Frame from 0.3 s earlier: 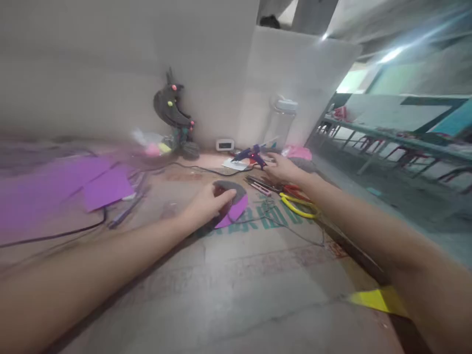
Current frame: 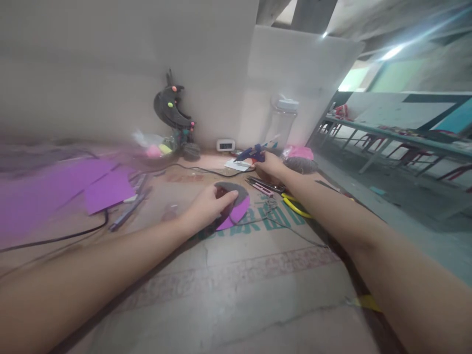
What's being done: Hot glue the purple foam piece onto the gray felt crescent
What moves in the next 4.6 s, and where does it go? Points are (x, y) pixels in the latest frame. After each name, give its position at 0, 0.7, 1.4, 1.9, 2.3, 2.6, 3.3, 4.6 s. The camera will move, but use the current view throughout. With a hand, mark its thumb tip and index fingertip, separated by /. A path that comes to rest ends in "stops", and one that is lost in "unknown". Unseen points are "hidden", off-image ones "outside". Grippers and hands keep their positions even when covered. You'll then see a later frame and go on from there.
blue hot glue gun: (253, 151) (282, 151) (276, 208) stops
right hand: (254, 165)/(258, 156) (276, 169)/(271, 168) (269, 215)/(274, 215) (267, 217)/(273, 216) (267, 217)/(273, 216) (268, 218)/(274, 217) (267, 216)/(275, 217) (269, 213)/(275, 213)

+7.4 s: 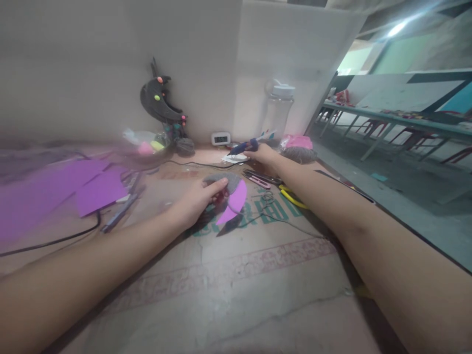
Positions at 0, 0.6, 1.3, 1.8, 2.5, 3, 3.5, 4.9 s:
gray and purple crescent: (237, 195) (238, 195) (233, 194) (237, 202) (239, 203) stops
left hand: (229, 181)/(225, 193) (232, 183)/(226, 197) (227, 180)/(223, 189) (234, 191)/(231, 199) (234, 190)/(226, 203) (238, 196)/(231, 204) stops
right hand: (246, 153)/(247, 151) (253, 158)/(256, 150) (242, 207)/(248, 206) (248, 195)/(247, 198) (251, 197)/(250, 202) (250, 197)/(249, 200) (253, 197)/(246, 196) (249, 196)/(248, 203)

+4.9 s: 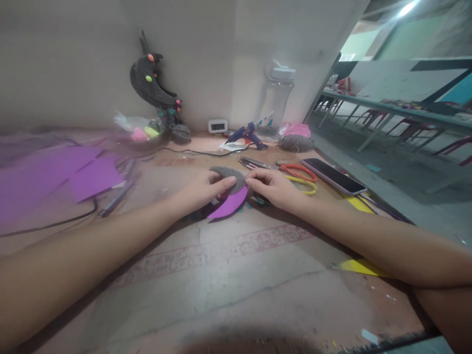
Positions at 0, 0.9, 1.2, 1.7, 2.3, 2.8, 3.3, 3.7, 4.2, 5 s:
gray and purple crescent: (237, 190) (238, 188) (238, 189) (239, 190) (239, 190) (239, 187) (239, 183) (238, 180) (239, 173) (243, 191)
left hand: (238, 180)/(228, 192) (239, 184)/(230, 195) (238, 185)/(228, 196) (239, 181)/(231, 194) (239, 184)/(229, 195) (237, 181)/(229, 191) (233, 182)/(232, 180) (241, 188)/(242, 183) (230, 172)/(234, 175) (240, 188)/(243, 191)
right hand: (246, 181)/(244, 188) (243, 188)/(245, 192) (243, 185)/(244, 191) (243, 186)/(246, 193) (242, 186)/(248, 195) (242, 183)/(246, 189) (249, 192)/(248, 191) (248, 191)/(246, 190) (257, 164)/(261, 163) (244, 181)/(247, 187)

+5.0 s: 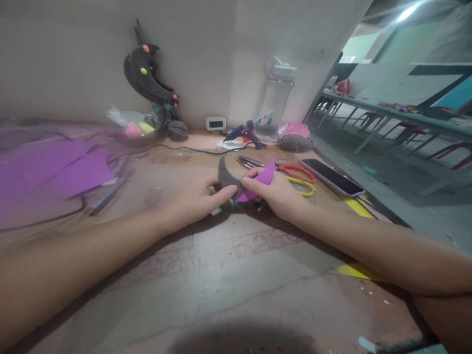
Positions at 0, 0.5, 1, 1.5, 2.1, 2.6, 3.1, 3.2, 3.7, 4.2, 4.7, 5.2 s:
gray and purple crescent: (240, 191) (239, 191) (239, 192) (238, 189) (241, 193) (246, 193) (243, 193) (244, 194) (238, 197) (235, 196) (233, 198) (229, 205)
small metal thread snips: (249, 163) (249, 163) (249, 163) (249, 163) (247, 163) (249, 166) (259, 152) (265, 159) (271, 171) (270, 169) (265, 176) (254, 185)
left hand: (237, 188)/(240, 191) (237, 187)/(241, 189) (236, 189)/(237, 193) (230, 184)/(237, 187) (235, 188)/(240, 193) (238, 189)/(239, 195) (236, 189)/(244, 185) (236, 190)/(245, 186) (228, 193)/(229, 199) (224, 192)/(233, 187) (232, 192)/(230, 198) (229, 191)/(226, 201)
right hand: (241, 180)/(244, 186) (239, 186)/(242, 187) (239, 183)/(242, 185) (254, 160)/(248, 162) (250, 171)/(246, 168) (251, 176)/(243, 167) (269, 164)/(264, 161) (272, 164)/(266, 165) (273, 175)/(273, 194) (258, 178)/(257, 181) (251, 186)/(257, 191) (244, 193)/(252, 199)

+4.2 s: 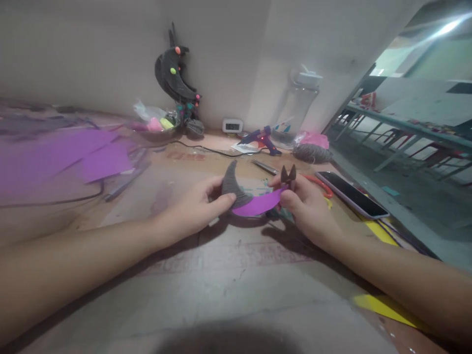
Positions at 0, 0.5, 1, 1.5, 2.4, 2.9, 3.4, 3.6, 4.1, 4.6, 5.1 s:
gray and purple crescent: (247, 202) (244, 203) (239, 210) (241, 203) (241, 205) (243, 212) stops
small metal thread snips: (288, 179) (282, 185) (269, 193) (274, 190) (271, 186) (260, 197) (257, 200) stops
left hand: (237, 196)/(245, 192) (244, 197)/(240, 202) (242, 195)/(237, 205) (242, 196)/(241, 198) (240, 192)/(242, 199) (241, 198)/(243, 206) (244, 198)/(249, 202) stops
right hand: (273, 187)/(271, 189) (265, 193)/(270, 200) (256, 200)/(263, 207) (259, 197)/(266, 204) (276, 189)/(260, 178) (267, 201)/(257, 191) (264, 202)/(257, 191) (263, 203)/(256, 192) (263, 203)/(256, 196) stops

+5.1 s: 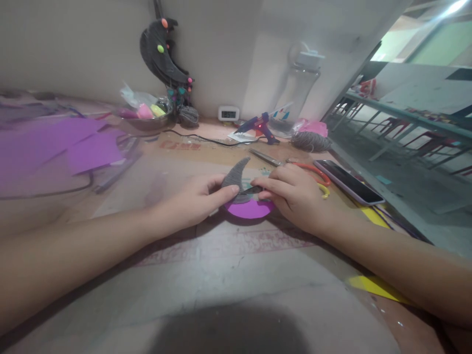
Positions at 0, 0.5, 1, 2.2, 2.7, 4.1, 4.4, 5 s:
gray and purple crescent: (240, 202) (240, 200) (240, 203) (240, 203) (241, 203) (240, 202) (239, 189) (236, 194)
small metal thread snips: (254, 190) (254, 189) (255, 187) (255, 187) (255, 188) (266, 186) (280, 178) (281, 182)
left hand: (242, 188)/(249, 191) (242, 186)/(247, 192) (242, 189)/(248, 193) (242, 190)/(250, 191) (243, 191)/(251, 191) (242, 186)/(242, 196) (240, 179)/(243, 185) (242, 185)/(235, 193)
right hand: (258, 193)/(252, 185) (261, 191)/(253, 182) (260, 191)/(254, 180) (261, 193)/(252, 183) (261, 192)/(253, 184) (267, 193)/(255, 183) (262, 184)/(263, 179) (259, 184)/(265, 196)

